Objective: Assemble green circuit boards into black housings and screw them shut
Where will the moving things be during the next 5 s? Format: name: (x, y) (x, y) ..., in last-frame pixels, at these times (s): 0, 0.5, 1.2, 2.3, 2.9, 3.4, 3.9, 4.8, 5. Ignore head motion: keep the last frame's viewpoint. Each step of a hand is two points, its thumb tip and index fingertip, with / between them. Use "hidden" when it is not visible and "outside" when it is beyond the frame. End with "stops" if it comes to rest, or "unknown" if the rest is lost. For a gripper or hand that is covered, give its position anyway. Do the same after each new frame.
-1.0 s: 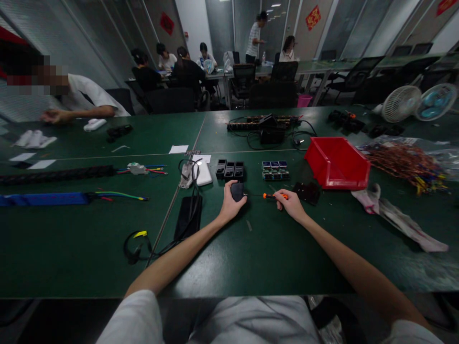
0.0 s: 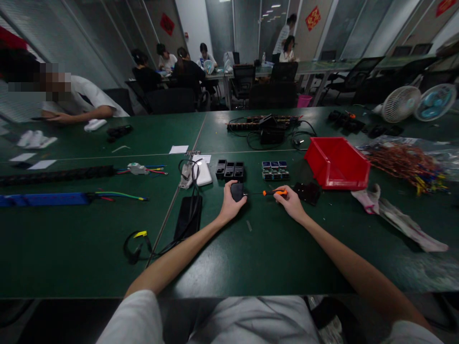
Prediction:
right hand: (276, 195)/(276, 191) (277, 193)/(279, 201) (276, 196)/(276, 192) (275, 197)/(276, 192) (277, 193)/(278, 202) (275, 198)/(276, 193) stops

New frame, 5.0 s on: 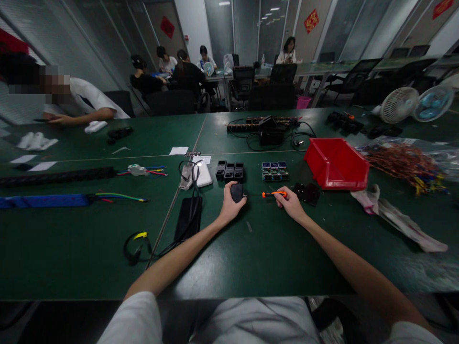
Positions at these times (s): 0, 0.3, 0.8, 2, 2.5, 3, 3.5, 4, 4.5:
right hand: (277, 194)/(276, 196) (277, 193)/(278, 201) (275, 198)/(276, 192) (275, 198)/(276, 193) (276, 195)/(275, 196) (277, 193)/(278, 203) (274, 199)/(276, 192) (276, 196)/(276, 197) (277, 193)/(278, 205)

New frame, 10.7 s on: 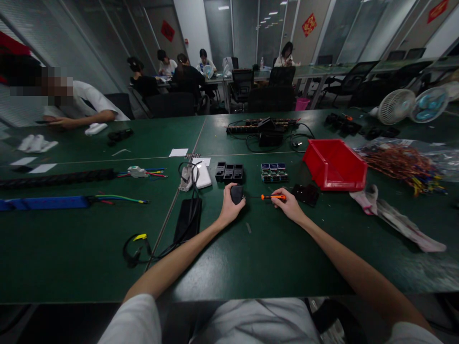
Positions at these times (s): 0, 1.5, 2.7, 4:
black plastic housing: (237, 194) (237, 194) (241, 197) (251, 205)
orange and black screwdriver: (271, 197) (271, 197) (267, 203) (267, 206)
left hand: (243, 200)/(237, 186) (244, 198)/(236, 186) (248, 202)/(242, 187) (254, 214)/(254, 196)
right hand: (273, 199)/(273, 196) (273, 199)/(274, 196) (270, 206)/(268, 201) (260, 213)/(258, 195)

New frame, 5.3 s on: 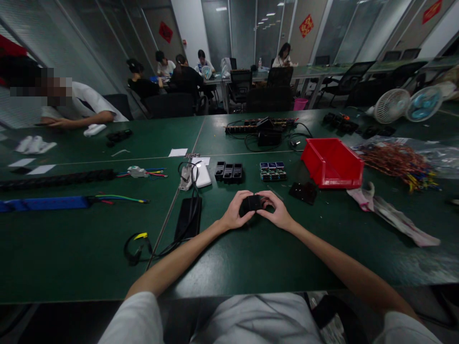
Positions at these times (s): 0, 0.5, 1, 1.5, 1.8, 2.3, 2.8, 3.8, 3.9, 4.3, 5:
left hand: (254, 214)/(254, 196) (255, 214)/(254, 196) (255, 214)/(254, 196) (255, 213)/(254, 196) (255, 213)/(253, 196) (252, 215)/(249, 196) (250, 210)/(248, 194) (251, 206)/(246, 192) (251, 206)/(246, 192) (254, 207)/(248, 193) (252, 203)/(248, 193)

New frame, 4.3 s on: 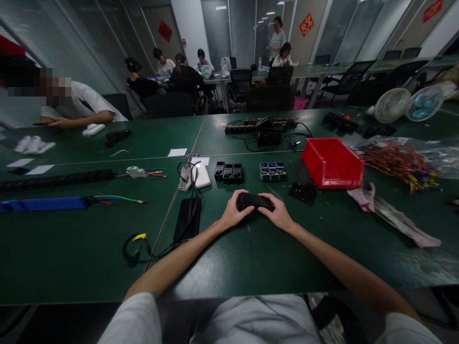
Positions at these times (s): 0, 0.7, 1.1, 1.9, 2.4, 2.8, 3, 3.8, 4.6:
black plastic housing: (255, 202) (253, 202) (254, 204) (254, 206) (255, 205) (253, 205) (253, 205) (247, 199) (237, 198)
left hand: (253, 208)/(248, 193) (252, 204)/(248, 194) (254, 208)/(252, 196) (257, 214)/(253, 196) (256, 212)/(252, 198) (257, 212)/(252, 198) (256, 212)/(251, 198) (243, 197)/(239, 185) (233, 188)/(233, 182)

